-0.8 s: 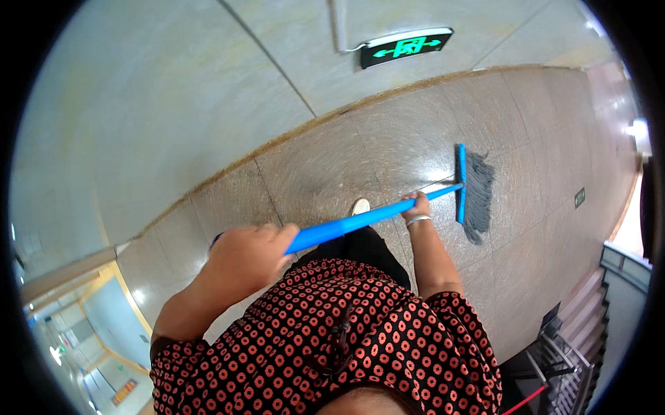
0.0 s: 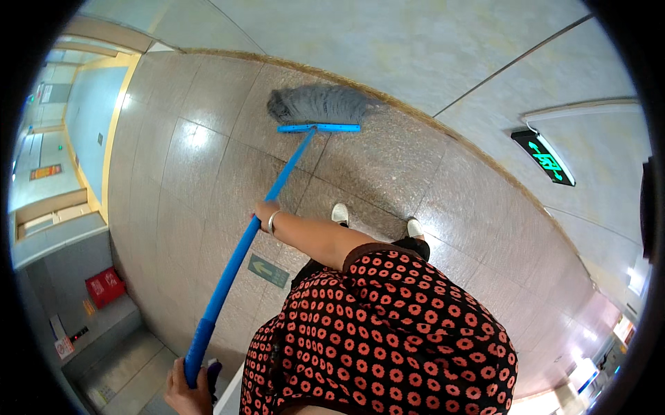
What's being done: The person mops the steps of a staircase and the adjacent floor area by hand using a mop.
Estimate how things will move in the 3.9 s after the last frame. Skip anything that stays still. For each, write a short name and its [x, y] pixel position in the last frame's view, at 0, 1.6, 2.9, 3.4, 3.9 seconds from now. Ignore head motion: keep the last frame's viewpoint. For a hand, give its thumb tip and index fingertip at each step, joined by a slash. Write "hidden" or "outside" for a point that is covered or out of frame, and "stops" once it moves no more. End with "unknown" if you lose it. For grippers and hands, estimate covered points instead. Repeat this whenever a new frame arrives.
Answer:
blue-handled mop with gray head: [259, 218] [424, 329] [567, 304] [550, 314] [480, 370]
left hand: [197, 371]/[180, 361] outside [567, 353]/[573, 344] [543, 352]/[548, 347] outside
right hand: [259, 204]/[259, 208] [415, 302]/[414, 301] [551, 280]/[550, 282] [543, 287]/[545, 292] [463, 346]/[462, 346]

